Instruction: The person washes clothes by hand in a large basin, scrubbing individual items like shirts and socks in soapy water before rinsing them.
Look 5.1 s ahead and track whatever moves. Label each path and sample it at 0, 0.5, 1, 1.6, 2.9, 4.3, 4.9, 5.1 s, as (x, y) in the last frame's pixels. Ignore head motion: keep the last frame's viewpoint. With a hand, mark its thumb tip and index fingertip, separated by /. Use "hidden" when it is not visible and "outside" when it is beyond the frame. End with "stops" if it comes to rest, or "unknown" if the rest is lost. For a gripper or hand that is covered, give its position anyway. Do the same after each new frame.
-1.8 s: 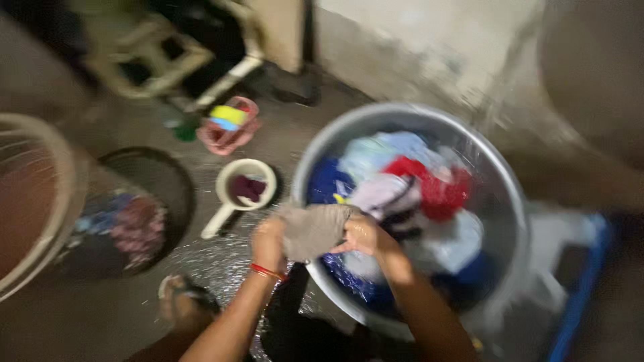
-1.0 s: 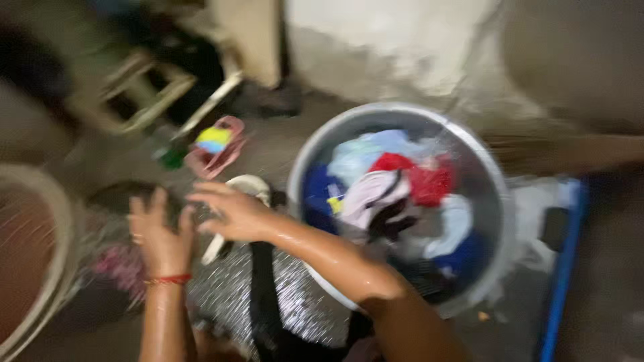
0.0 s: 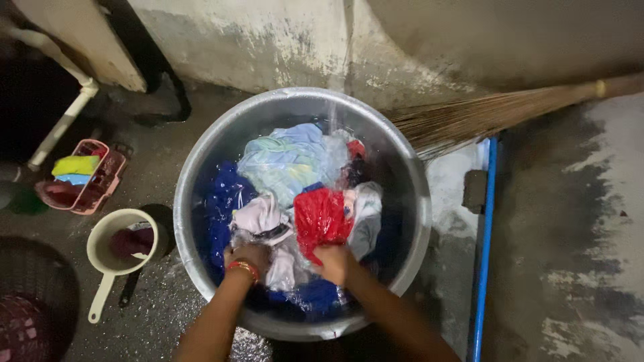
small plain red cloth: (320, 219) (314, 252) (307, 264) (286, 236) (281, 232) (282, 237) (277, 238) (257, 253)
left hand: (272, 255)/(265, 250) (285, 208)/(315, 207) (294, 227)/(303, 226) (251, 231)/(251, 239) (269, 259)/(261, 238) (294, 267)/(293, 256) (288, 266)/(281, 263) (253, 272)/(240, 261)
right hand: (314, 266)/(318, 255) (303, 207)/(316, 212) (295, 214)/(306, 227) (322, 201)/(325, 202) (333, 200)/(321, 197) (254, 239)/(264, 253) (251, 239)/(262, 250) (236, 239)/(230, 243)

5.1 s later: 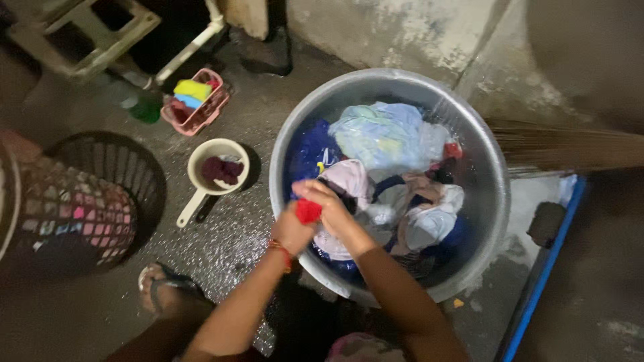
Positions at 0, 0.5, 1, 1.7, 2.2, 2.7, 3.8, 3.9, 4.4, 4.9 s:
small plain red cloth: (307, 211) outside (60, 238) (60, 238) (60, 238) (60, 238) (60, 238) (60, 238) hidden hidden
red printed jersey with pale pink inside: (345, 183) (345, 183) (345, 183) (359, 215) (423, 208) (381, 183) (435, 201) (427, 195) (383, 213) (412, 214)
left hand: (315, 222)/(304, 209) outside (269, 214)/(266, 196) (342, 231)/(328, 203) (326, 193)/(320, 189) (353, 208)/(350, 204) (350, 180)/(353, 174) (351, 171)/(354, 171) (382, 204)/(404, 182) (323, 173)/(331, 175)
right hand: (308, 189)/(300, 191) (104, 223)/(91, 193) (296, 195)/(295, 182) (380, 191)/(373, 195) (527, 178)/(524, 178) (401, 212)/(403, 198) (548, 184)/(522, 179) (517, 179)/(522, 168) (374, 222)/(367, 211) (494, 188)/(497, 198)

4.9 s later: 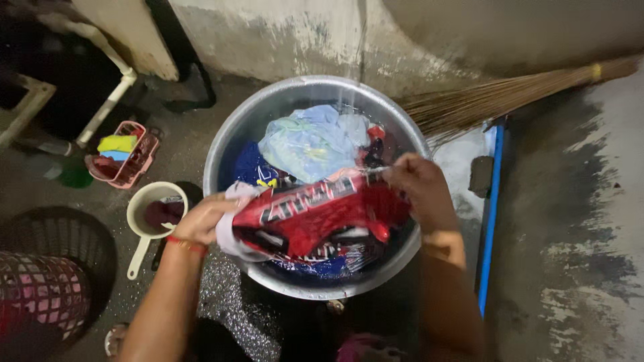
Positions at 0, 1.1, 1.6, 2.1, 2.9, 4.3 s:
red printed jersey with pale pink inside: (317, 213) (314, 210) (324, 180) (208, 200) (280, 230) (299, 204)
left hand: (242, 196)/(256, 196) (302, 245)/(303, 243) (322, 188)/(328, 177) (60, 169)/(72, 167) (301, 264)/(295, 225) (296, 203)/(273, 191)
right hand: (386, 170)/(392, 178) (324, 234)/(324, 231) (298, 240)/(325, 175) (328, 203)/(338, 170) (305, 251)/(298, 233) (339, 190)/(303, 186)

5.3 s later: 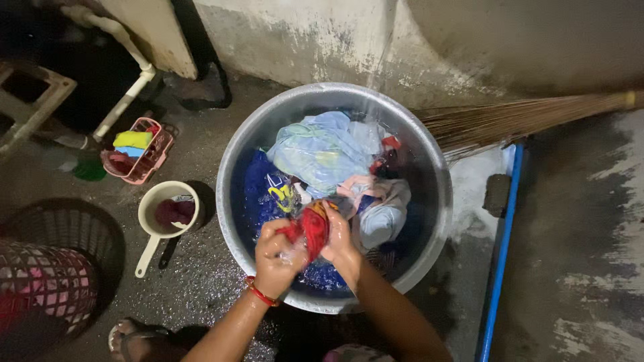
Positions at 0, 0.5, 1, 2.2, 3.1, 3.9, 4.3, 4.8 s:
red printed jersey with pale pink inside: (310, 229) (305, 252) (295, 263) (6, 303) stops
royal blue garment with yellow print: (269, 191) (269, 191) (269, 191) (269, 191) (294, 236) (326, 221) (325, 205) (329, 220)
left hand: (304, 247)/(291, 251) (321, 296)/(324, 292) (323, 296)/(322, 287) (28, 271)/outside (283, 257)/(288, 239) (259, 191)/(263, 191) (308, 244)/(315, 223) (316, 226)/(310, 224)
right hand: (326, 203)/(313, 206) (289, 237)/(290, 238) (280, 266)/(281, 257) (80, 247)/(61, 225) (322, 248)/(326, 247) (404, 195)/(405, 190) (337, 235)/(339, 220) (334, 243)/(345, 228)

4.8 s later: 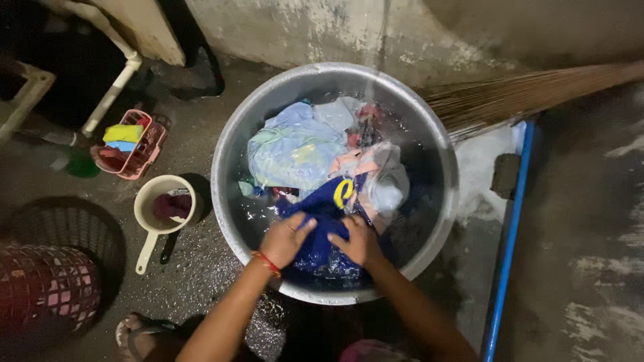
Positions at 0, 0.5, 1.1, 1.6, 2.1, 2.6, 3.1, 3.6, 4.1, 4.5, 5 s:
royal blue garment with yellow print: (322, 219) (319, 207) (320, 246) (324, 244) (309, 202) (307, 220) (321, 217) (316, 225) (311, 220) (307, 219) (316, 246)
left hand: (312, 224)/(306, 221) (261, 199)/(251, 193) (302, 262)/(308, 241) (321, 252)/(309, 228) (311, 200)/(306, 185) (259, 204)/(256, 210) (293, 202)/(298, 209) (293, 201)/(315, 206) (294, 205)/(291, 193) (302, 235)/(305, 226) (319, 275)/(330, 275)
right hand: (332, 239)/(343, 223) (413, 181)/(410, 175) (328, 262)/(330, 246) (320, 255)/(320, 234) (302, 239)/(314, 210) (342, 226)/(347, 190) (372, 202)/(355, 191) (353, 208)/(324, 195) (347, 200)/(326, 197) (322, 192)/(303, 199) (304, 227)/(308, 226)

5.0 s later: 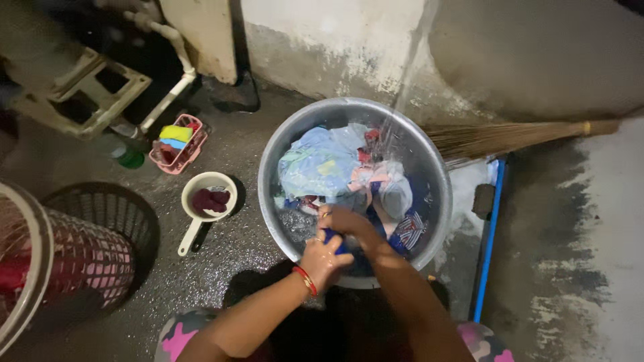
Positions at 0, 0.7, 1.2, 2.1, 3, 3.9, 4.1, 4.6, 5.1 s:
royal blue garment with yellow print: (333, 241) (223, 209) outside hidden hidden hidden hidden hidden hidden
pale blue garment with navy and peach trim: (388, 191) (388, 191) (388, 191) (382, 209) (374, 200) (333, 205) (338, 207) (346, 222) (341, 228)
left hand: (339, 262)/(348, 263) (193, 182)/(194, 186) (51, 224)/(16, 227) (320, 245)/(315, 223) (310, 209)/(309, 215) (296, 238)/(304, 220) (313, 233)/(319, 206) (309, 211)/(310, 202) (309, 260)/(322, 248)
right hand: (322, 226)/(324, 226) (233, 192)/(235, 196) (30, 238)/(19, 216) (351, 237)/(357, 230) (447, 147)/(438, 149) (320, 234)/(319, 231) (336, 221)/(330, 218) (392, 208)/(391, 207) (346, 257)/(343, 250)

